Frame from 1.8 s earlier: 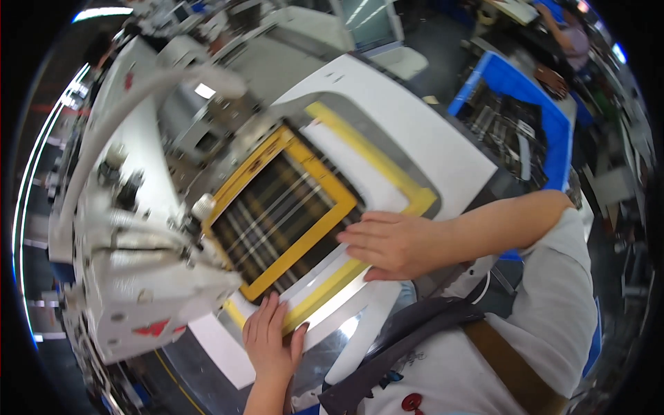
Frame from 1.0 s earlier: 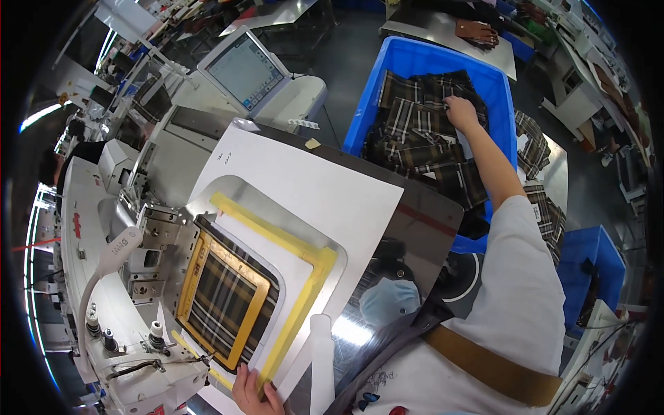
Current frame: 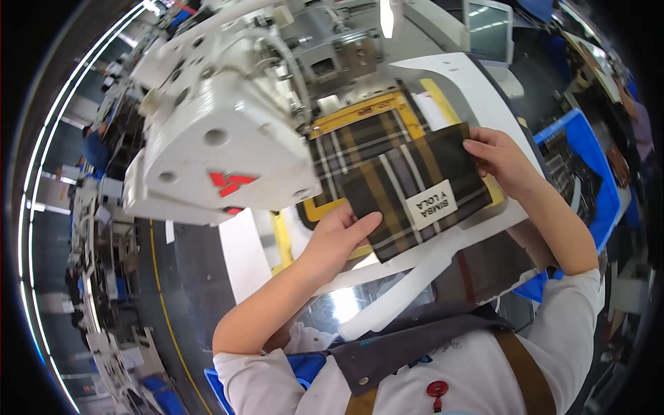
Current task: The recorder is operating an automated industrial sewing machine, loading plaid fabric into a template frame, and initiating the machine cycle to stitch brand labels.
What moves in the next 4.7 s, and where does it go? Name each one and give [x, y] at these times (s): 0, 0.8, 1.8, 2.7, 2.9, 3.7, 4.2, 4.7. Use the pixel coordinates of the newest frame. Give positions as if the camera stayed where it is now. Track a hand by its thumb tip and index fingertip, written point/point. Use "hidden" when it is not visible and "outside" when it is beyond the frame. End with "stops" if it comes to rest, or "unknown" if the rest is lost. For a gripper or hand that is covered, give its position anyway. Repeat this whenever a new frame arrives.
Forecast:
plaid pocket piece with brand label: [415, 194] [595, 213] [595, 213] [595, 213] hidden hidden hidden hidden
plaid pocket piece with brand label: hidden hidden hidden hidden hidden [563, 207] [546, 239] [544, 224]
bunch of plaid fabric pieces: [569, 171] [569, 171] [569, 171] [569, 187] [563, 188] [575, 180] [557, 189] [569, 179]
left hand: [374, 211]/[379, 207] [365, 270]/[364, 258] [368, 257]/[373, 247] [364, 260]/[368, 251] [361, 261]/[368, 253] [370, 261]/[372, 250] [362, 257]/[367, 248] [363, 256]/[364, 246]
right hand: [464, 140]/[453, 142] [531, 202]/[542, 187] [499, 213]/[496, 203] [539, 212]/[547, 183] [535, 205]/[552, 185] [581, 194]/[578, 183] [573, 218]/[577, 207] [559, 225]/[564, 222]

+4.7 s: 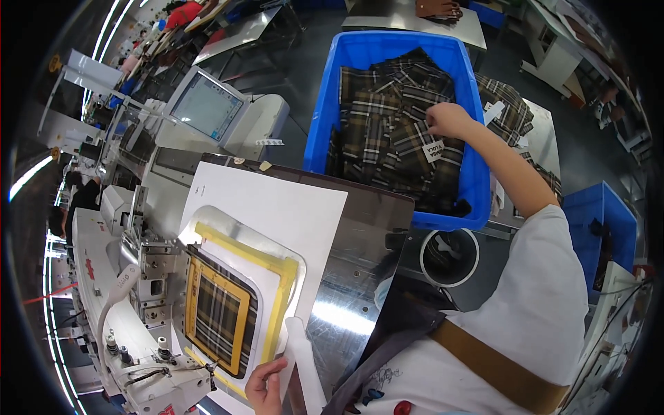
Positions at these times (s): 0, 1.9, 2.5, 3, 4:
plaid pocket piece with brand label: [423, 147] [248, 312] [240, 289] [234, 293] [235, 283]
left hand: [274, 371]/[274, 361] [214, 345]/[209, 337] [227, 343]/[221, 338] [219, 342]/[212, 336] [219, 332]/[210, 326]
right hand: [432, 136]/[434, 128] [212, 306]/[210, 299] [259, 357]/[244, 354] [259, 355]/[243, 354] [254, 347]/[244, 345]

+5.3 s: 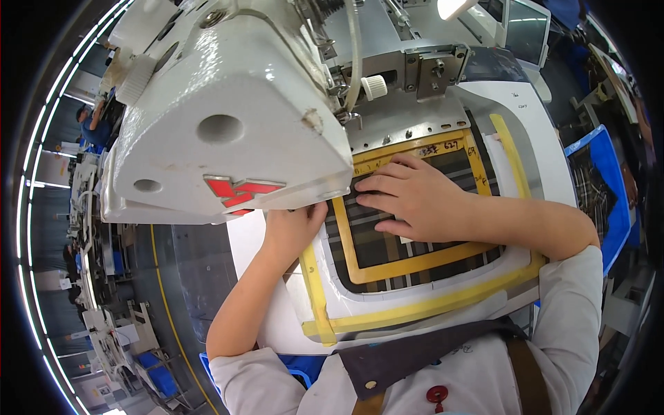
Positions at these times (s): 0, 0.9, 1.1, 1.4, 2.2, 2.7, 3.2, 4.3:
plaid pocket piece with brand label: [399, 223] [411, 211] [414, 210] [415, 206] [428, 215] [432, 219] [423, 212] [417, 215]
left hand: [321, 199]/[317, 187] [374, 245]/[382, 213] [388, 248]/[388, 222] [394, 242]/[396, 238] [433, 222]/[439, 182] [433, 217]/[439, 177] [417, 240]/[423, 198] [375, 242]/[380, 210]
right hand: [381, 228]/[364, 200] [463, 184]/[459, 165] [478, 170]/[475, 154] [474, 166]/[468, 150] [458, 156]/[465, 155] [463, 194]/[457, 170] [466, 192]/[460, 172] [468, 198]/[463, 179]

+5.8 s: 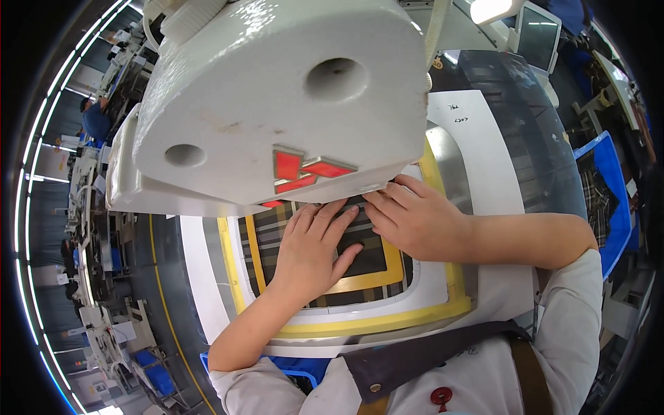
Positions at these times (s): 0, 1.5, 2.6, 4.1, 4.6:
plaid fabric panel: [337, 298] [337, 298] [337, 298] [316, 240] [335, 242]
plaid pocket piece with brand label: [337, 239] [311, 226] hidden [325, 167] [356, 205]
bunch of white padding strips: hidden hidden [401, 335] [363, 330] [392, 387]
left hand: [354, 248]/[354, 208] [359, 277]/[362, 244] [351, 229]/[338, 196] [310, 300]/[323, 295] [327, 284]/[360, 254]
right hand: [389, 227]/[377, 207] [399, 254]/[387, 241] [394, 192]/[390, 176] [433, 192]/[430, 184] [407, 345]/[441, 322]

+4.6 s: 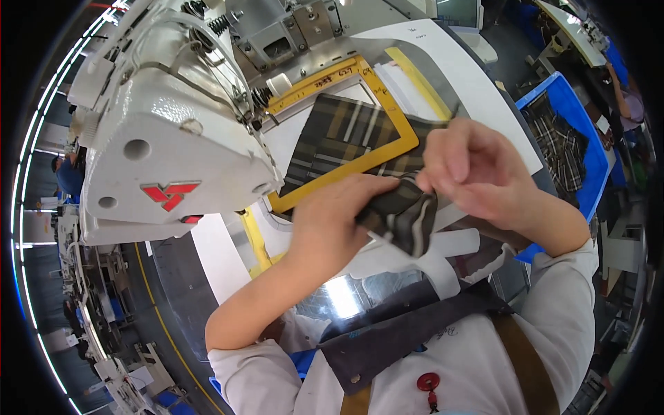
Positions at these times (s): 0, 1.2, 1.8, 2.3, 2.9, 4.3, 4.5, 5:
white padding strip: hidden [365, 256] [349, 251] [333, 223] [313, 190] [321, 170] [373, 146] [373, 146]
bunch of white padding strips: [420, 257] [420, 257] [420, 257] [420, 257] [420, 257] [408, 253] [431, 269] [395, 282]
left hand: [361, 222]/[385, 182] [360, 292]/[356, 253] [332, 237]/[318, 251] [309, 218]/[297, 219] [272, 219]/[262, 214] [466, 281]/[484, 252] [406, 300]/[432, 266] [382, 315]/[395, 275]
right hand: [457, 195]/[471, 176] [391, 288]/[383, 287] [347, 247]/[361, 235] [356, 217]/[366, 213] [335, 174]/[347, 167] [370, 152]/[381, 124] [383, 137]/[384, 117] [407, 152]/[403, 137]

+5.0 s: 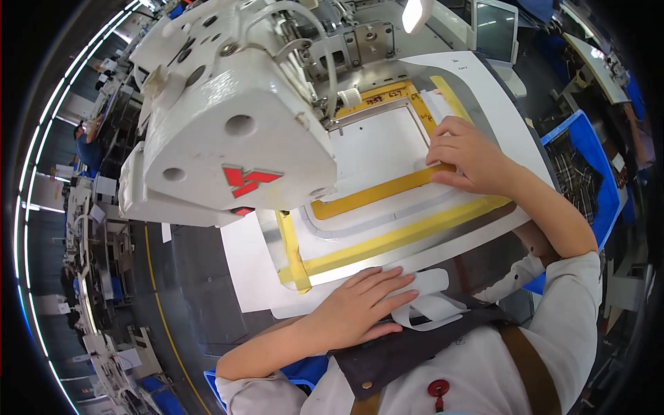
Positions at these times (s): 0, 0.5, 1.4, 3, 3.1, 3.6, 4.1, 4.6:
bunch of white padding strips: [415, 296] [414, 295] [354, 294] stops
plaid fabric panel: hidden hidden hidden [266, 292] [264, 288] [278, 272] [341, 217] [383, 198]
left hand: [397, 327]/[414, 290] [384, 331]/[397, 297] [263, 314]/[259, 314] [267, 255]/[259, 242] [260, 244]/[248, 231] [269, 198]/[261, 183] [262, 198]/[261, 185] [296, 182]/[294, 170]
right hand: [435, 174]/[432, 159] [358, 228]/[334, 202] [437, 284]/[417, 259] [409, 307]/[375, 294] [403, 304]/[368, 291] [330, 263]/[306, 256] [416, 225]/[400, 209] [450, 130]/[446, 127]

